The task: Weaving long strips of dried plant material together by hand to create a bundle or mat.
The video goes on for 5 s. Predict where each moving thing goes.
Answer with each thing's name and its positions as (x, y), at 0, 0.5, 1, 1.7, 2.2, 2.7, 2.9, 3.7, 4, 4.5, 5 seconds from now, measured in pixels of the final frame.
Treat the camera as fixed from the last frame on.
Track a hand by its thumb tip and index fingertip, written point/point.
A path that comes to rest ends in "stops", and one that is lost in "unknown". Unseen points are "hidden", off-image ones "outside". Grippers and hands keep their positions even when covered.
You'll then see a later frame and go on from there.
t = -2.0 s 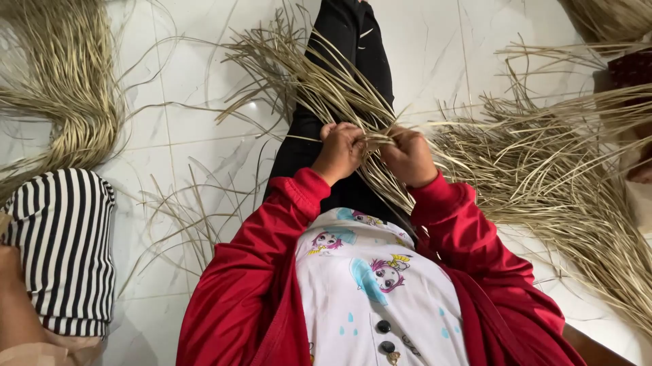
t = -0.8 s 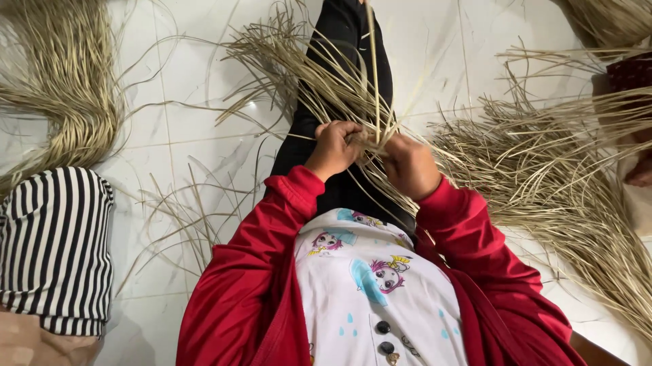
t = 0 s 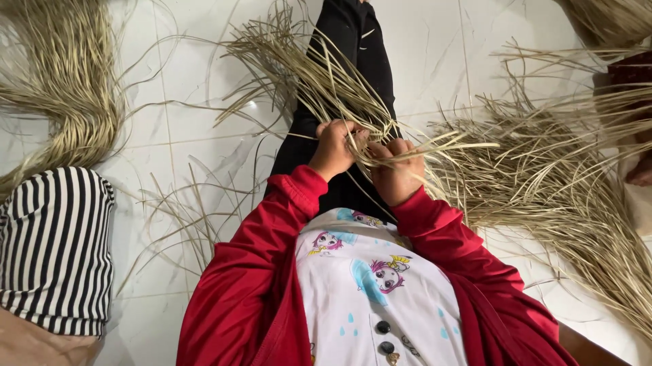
left hand: (368, 135)/(365, 134) (372, 136)/(364, 132) (366, 141)/(363, 137) (364, 148)/(362, 146) (362, 149)/(361, 144) (366, 137)/(362, 134) (368, 135)/(363, 132) (369, 141)/(361, 135) (367, 141)/(361, 136) (364, 147)/(368, 147) (364, 147)/(363, 143)
right hand: (376, 156)/(369, 153) (373, 148)/(376, 151) (366, 148)/(369, 151) (372, 142)/(372, 122) (366, 133)/(363, 129) (372, 161)/(366, 154) (366, 159)/(366, 151) (374, 147)/(373, 149) (363, 152)/(368, 148) (369, 141)/(376, 135) (364, 136)/(378, 125)

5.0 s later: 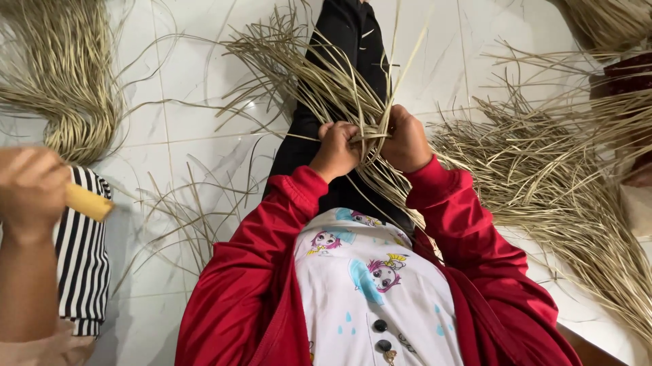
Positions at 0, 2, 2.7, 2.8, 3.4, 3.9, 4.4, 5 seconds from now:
left hand: (364, 147)/(363, 142) (369, 133)/(364, 130) (370, 136)/(364, 131) (369, 136)/(363, 132) (366, 130)/(359, 132) (368, 143)/(366, 139) (371, 144)/(367, 139) (373, 139)/(360, 132)
right hand: (364, 136)/(378, 125) (378, 147)/(378, 149) (372, 147)/(374, 144) (368, 147)/(373, 143) (363, 146)/(370, 146) (376, 139)/(372, 140) (371, 140)/(382, 135) (379, 136)/(380, 131)

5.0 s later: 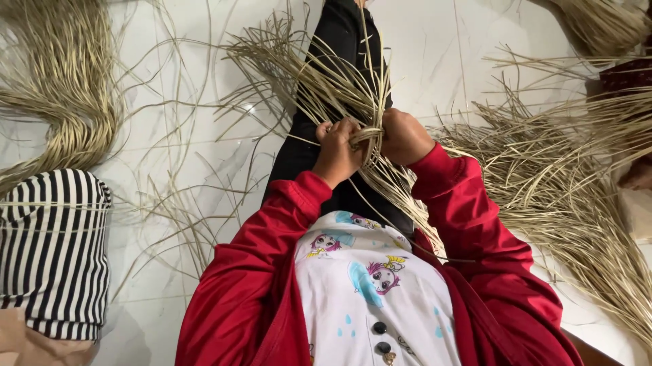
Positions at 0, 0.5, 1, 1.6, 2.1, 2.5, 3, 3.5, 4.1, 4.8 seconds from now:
right hand: (378, 139)/(379, 135) (380, 166)/(374, 153) (367, 159)/(368, 169) (379, 147)/(377, 151) (378, 141)/(384, 147) (374, 153)/(372, 150) (367, 157)/(367, 153) (365, 133)/(375, 133) (380, 163)/(377, 158) (377, 163)/(370, 154)

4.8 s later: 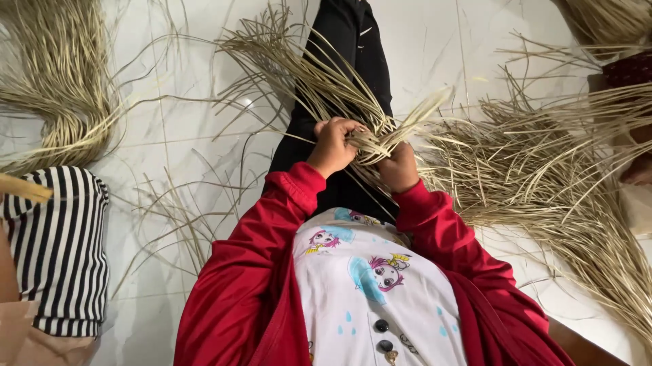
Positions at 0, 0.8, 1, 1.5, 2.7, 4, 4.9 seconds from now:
left hand: (365, 142)/(366, 136) (369, 146)/(364, 142) (369, 143)/(363, 143) (350, 104)/(351, 96) (339, 101)/(340, 94) (385, 145)/(348, 107) (372, 141)/(356, 138)
right hand: (377, 159)/(369, 151) (378, 182)/(381, 170) (362, 184)/(383, 157) (386, 191)/(387, 206) (350, 184)/(361, 188) (364, 157)/(372, 171) (375, 144)/(378, 142)

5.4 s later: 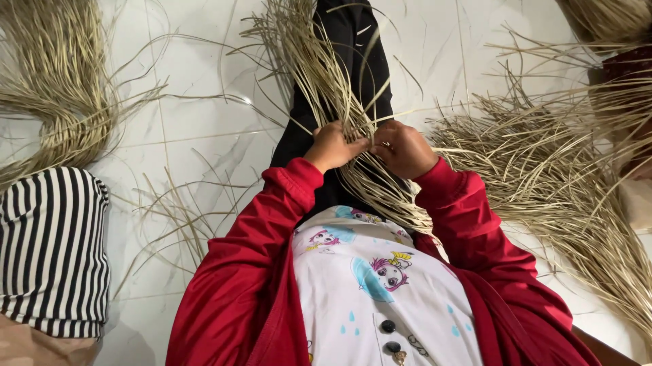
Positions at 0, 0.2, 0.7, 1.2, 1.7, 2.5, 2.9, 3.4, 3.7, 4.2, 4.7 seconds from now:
left hand: (368, 142)/(352, 139) (365, 136)/(350, 144) (331, 151)/(322, 153) (348, 148)/(340, 147) (353, 151)/(343, 146) (349, 148)/(345, 145) (343, 149)/(345, 147) (344, 148)/(344, 146) stops
right hand: (372, 150)/(374, 147) (359, 165)/(357, 162) (379, 135)/(379, 134) (380, 140)/(371, 146) (379, 146)/(371, 149) (348, 143)/(344, 131) (350, 155)/(353, 158) (350, 165)/(350, 165) (352, 163)/(356, 161) (350, 161)/(353, 163) (350, 162)/(353, 166)

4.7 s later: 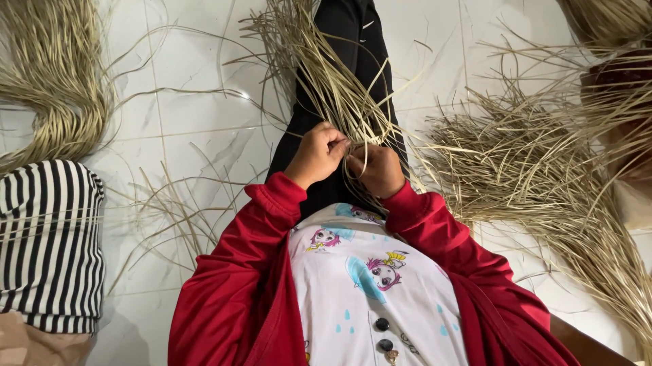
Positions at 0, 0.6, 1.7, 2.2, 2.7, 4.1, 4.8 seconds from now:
right hand: (350, 160)/(353, 165) (359, 167)/(358, 167) (362, 140)/(357, 141) (363, 139)/(365, 140) (361, 139)/(359, 142) (361, 145)/(372, 140) (366, 146)/(360, 141)

